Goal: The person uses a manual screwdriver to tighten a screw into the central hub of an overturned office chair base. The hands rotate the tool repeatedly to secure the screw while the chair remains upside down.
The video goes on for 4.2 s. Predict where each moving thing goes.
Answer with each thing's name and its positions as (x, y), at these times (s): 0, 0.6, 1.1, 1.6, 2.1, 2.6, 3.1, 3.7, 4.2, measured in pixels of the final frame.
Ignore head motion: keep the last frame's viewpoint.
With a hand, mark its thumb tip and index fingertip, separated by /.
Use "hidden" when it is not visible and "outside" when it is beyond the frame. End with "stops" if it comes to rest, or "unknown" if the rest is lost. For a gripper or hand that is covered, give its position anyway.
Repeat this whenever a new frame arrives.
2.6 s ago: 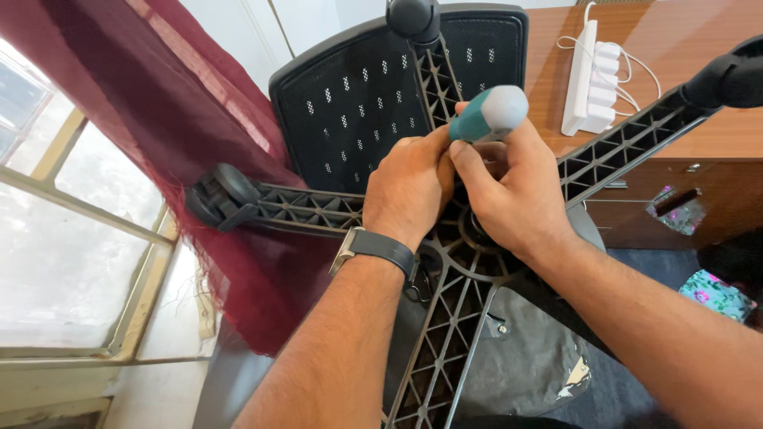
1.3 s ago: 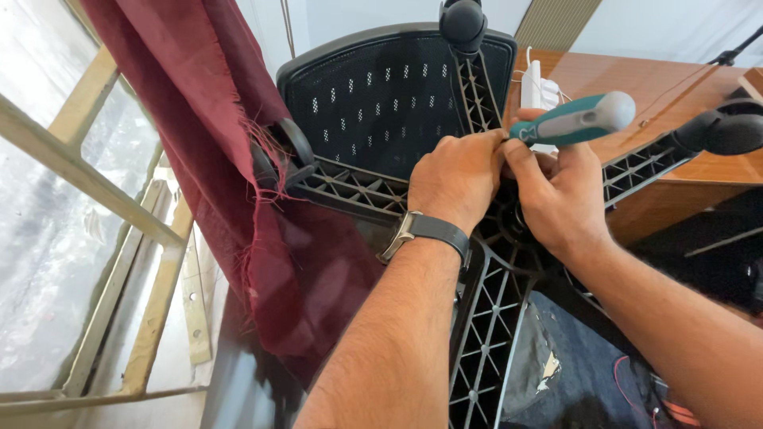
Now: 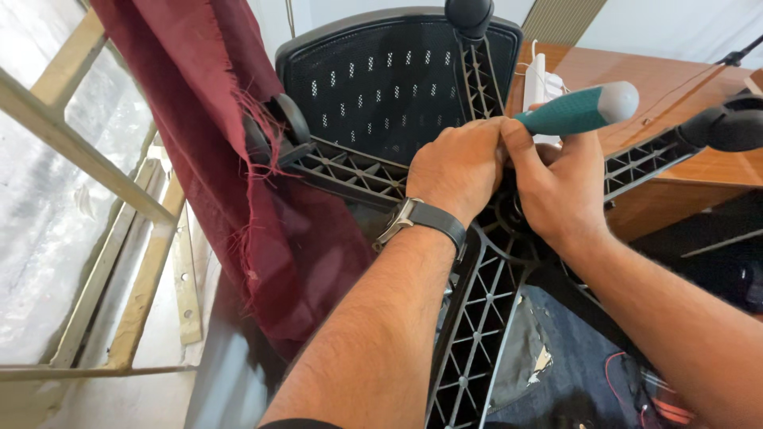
left hand: (500, 144)/(505, 139) (501, 140)/(504, 135) (503, 136)/(507, 123) (504, 138)/(506, 131) (507, 147)/(507, 135) (498, 135)/(500, 128) (495, 137)/(498, 126) (505, 134)/(504, 138) (504, 137)/(512, 135)
right hand: (514, 130)/(535, 114) (513, 132)/(538, 111) (515, 131)/(531, 107) (516, 133)/(546, 99) (516, 130)/(535, 112) (507, 123)/(523, 120) (507, 126)/(521, 115) (514, 132)/(539, 114) (517, 133)/(553, 123)

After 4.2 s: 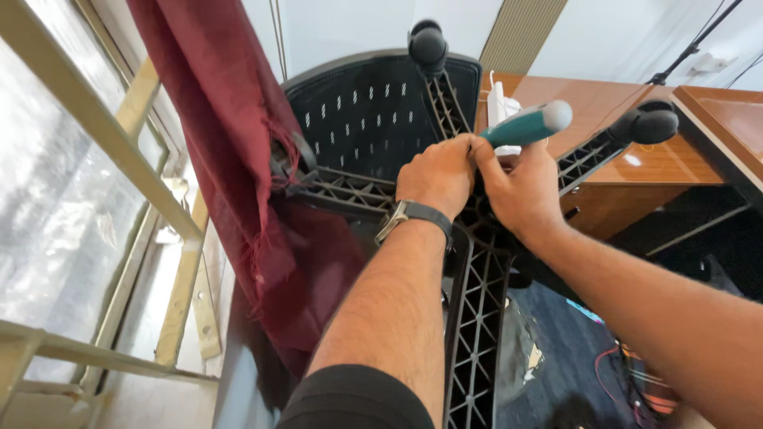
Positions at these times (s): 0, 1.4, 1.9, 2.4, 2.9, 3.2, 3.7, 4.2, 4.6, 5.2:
teal and grey screwdriver: (520, 127) (535, 112) (549, 129) (528, 143) (528, 138) (521, 139) (530, 129) (524, 142) (518, 147) (514, 148)
left hand: (469, 150)/(475, 149) (523, 133)/(512, 110) (538, 161)/(522, 139) (517, 178)/(500, 157) (515, 174)/(492, 154) (516, 170)/(490, 157) (514, 205)/(469, 158) (508, 200)/(475, 173) (493, 180)/(488, 174) (491, 185)/(475, 182)
right hand: (479, 146)/(506, 136) (527, 111)/(537, 102) (538, 123)/(548, 125) (512, 148)/(544, 138) (526, 148)/(541, 110) (522, 152)/(519, 120) (509, 138)/(540, 118) (495, 160)/(514, 155) (488, 165)/(518, 153) (478, 168)/(510, 163)

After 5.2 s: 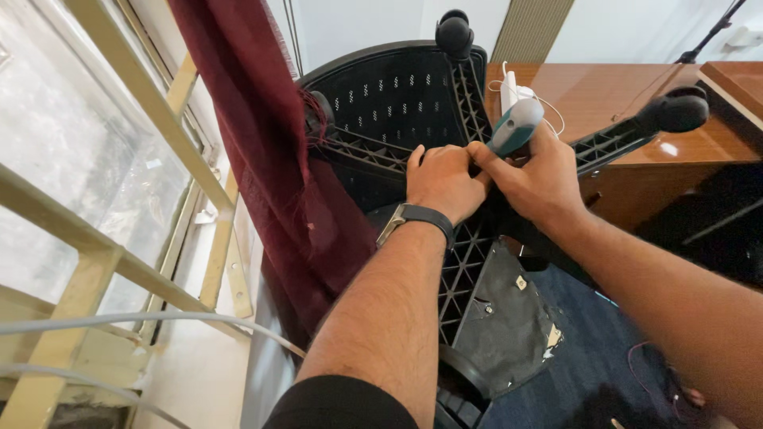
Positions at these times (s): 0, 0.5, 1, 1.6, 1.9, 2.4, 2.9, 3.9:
left hand: (491, 169)/(476, 165) (487, 171)/(488, 166) (493, 167)/(486, 153) (501, 167)/(492, 162) (500, 169)/(498, 158) (502, 165)/(498, 159) (504, 169)/(490, 161) (501, 173)/(495, 164)
right hand: (474, 152)/(508, 146) (482, 155)/(509, 143) (492, 167)/(516, 152) (501, 173)/(512, 139) (503, 173)/(514, 141) (502, 175)/(515, 145) (514, 160)/(527, 150) (509, 175)/(518, 141)

